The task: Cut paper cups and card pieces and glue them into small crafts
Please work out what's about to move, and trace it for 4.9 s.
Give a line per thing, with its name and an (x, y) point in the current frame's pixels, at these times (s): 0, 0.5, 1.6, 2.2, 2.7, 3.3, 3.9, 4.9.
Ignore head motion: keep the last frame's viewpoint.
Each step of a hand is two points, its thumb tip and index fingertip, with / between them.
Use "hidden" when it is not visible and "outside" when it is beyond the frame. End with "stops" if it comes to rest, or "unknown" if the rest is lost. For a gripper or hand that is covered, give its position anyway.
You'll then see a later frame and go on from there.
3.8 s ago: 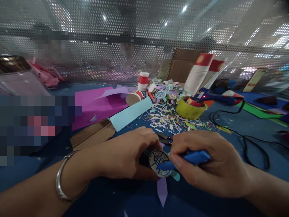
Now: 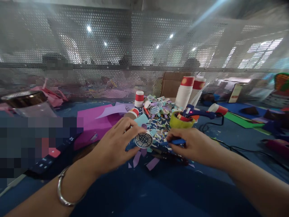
paper turtle craft with patterned round shell: (144, 140) (150, 139) (152, 120) (159, 93) (159, 100) stops
blue marker pen: (178, 142) hidden hidden (172, 152) stops
light blue card strip: (139, 122) (139, 122) (139, 122) (139, 122) (128, 131) (143, 125) (140, 136) (118, 133)
left hand: (138, 145)/(146, 133) (146, 147)/(150, 132) (140, 135)/(135, 127) (135, 133)/(131, 125) (122, 130)/(123, 125) (134, 126)/(132, 129) (128, 132)/(128, 134) (125, 135)/(130, 134)
right hand: (174, 145)/(169, 144) (164, 144)/(165, 147) (154, 126)/(160, 133) (154, 96)/(154, 97) (157, 124)/(156, 125) (164, 130)/(161, 127) (163, 129)/(160, 130) (141, 125)/(134, 124)

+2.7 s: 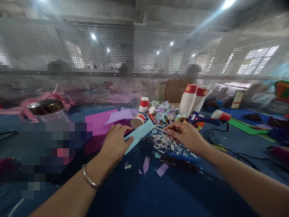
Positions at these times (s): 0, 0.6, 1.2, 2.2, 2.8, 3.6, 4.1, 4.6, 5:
light blue card strip: (137, 136) (153, 131) (150, 142) (129, 138) (130, 141) (121, 145) stops
red and white paper cup: (138, 121) (138, 121) (138, 121) (138, 122) (148, 117) (145, 130) (146, 131) (148, 136) (156, 143)
small dark metal snips: (180, 164) (180, 164) (180, 164) (180, 164) (180, 164) (175, 159) (174, 154) (178, 134) (175, 136)
left hand: (132, 136)/(133, 131) (147, 132)/(144, 134) (139, 137)/(139, 139) (135, 141)/(139, 139) (141, 138)/(138, 125) (151, 130)/(149, 133) (152, 135)/(149, 130) (157, 151)/(148, 125) (168, 165)/(154, 130)
right hand: (166, 130)/(165, 131) (174, 136)/(171, 133) (173, 135)/(169, 136) (150, 130)/(143, 129) (156, 124)/(154, 125) (183, 160)/(185, 160) (185, 160)/(185, 160) (178, 139)/(183, 138) (170, 141)/(167, 135)

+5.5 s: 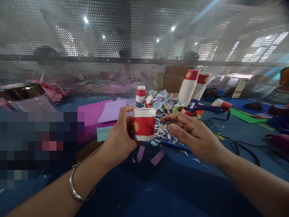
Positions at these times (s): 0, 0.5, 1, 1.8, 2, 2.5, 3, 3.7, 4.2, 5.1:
red and white paper cup: (144, 124) (144, 123) (147, 118) (145, 114) (145, 114) (150, 117) (155, 120) stops
small dark metal snips: (169, 123) (164, 136) (164, 138) (163, 136) (163, 135) (163, 137) hidden hidden hidden hidden
left hand: (149, 138)/(138, 110) (154, 140)/(138, 106) (153, 133)/(139, 110) (151, 130)/(138, 115) (151, 131)/(138, 117) (153, 135)/(144, 121) (158, 135)/(148, 123) (160, 133)/(149, 128) (159, 134)/(151, 128) (158, 133)/(149, 123)
right hand: (167, 126)/(162, 124) (161, 143)/(156, 137) (159, 144)/(154, 141) (158, 139)/(155, 139) (158, 140)/(156, 141) (157, 141)/(156, 143) (160, 132)/(166, 147) (159, 131)/(165, 146) stops

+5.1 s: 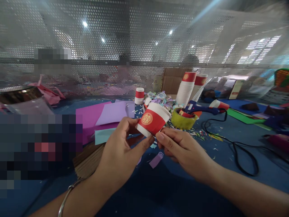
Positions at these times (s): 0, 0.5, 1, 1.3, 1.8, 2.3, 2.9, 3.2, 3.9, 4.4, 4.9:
red and white paper cup: (153, 120) (154, 122) (154, 120) (154, 119) (153, 119) (148, 115) (154, 122) (153, 122) (152, 120) (155, 121) (155, 122)
left hand: (155, 135)/(147, 125) (155, 138)/(148, 129) (147, 127)/(144, 126) (151, 129)/(144, 126) (152, 130)/(142, 123) (147, 127)/(137, 121) (153, 132)/(143, 128) (154, 132)/(143, 128) (153, 133)/(143, 127) (153, 136)/(142, 125) (153, 137)/(142, 126)

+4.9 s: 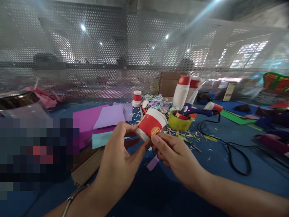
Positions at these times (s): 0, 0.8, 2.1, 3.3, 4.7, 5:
right hand: (151, 136)/(156, 152) (154, 136)/(160, 152) (152, 137)/(155, 152) (152, 138)/(157, 153) (154, 138)/(159, 153) (155, 138)/(161, 153)

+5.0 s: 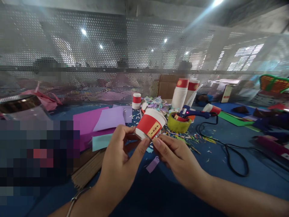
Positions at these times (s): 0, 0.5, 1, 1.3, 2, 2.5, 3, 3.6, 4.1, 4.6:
red and white paper cup: (150, 125) (151, 125) (151, 124) (154, 122) (148, 120) (146, 120) (150, 122) (151, 126) stops
left hand: (148, 138)/(141, 134) (149, 139)/(143, 133) (148, 139)/(140, 131) (147, 135)/(142, 125) (143, 133)/(136, 126) (139, 129)/(135, 124) (146, 138)/(137, 128) (151, 143)/(142, 136) (147, 136)/(138, 132) (149, 141)/(140, 133)
right hand: (154, 140)/(160, 155) (154, 138)/(157, 153) (153, 138)/(158, 153) (153, 138)/(159, 154) (152, 140)/(159, 156) (151, 139)/(157, 155) (151, 139)/(156, 155) (152, 140)/(154, 154) (152, 140)/(158, 156) (152, 141)/(157, 157)

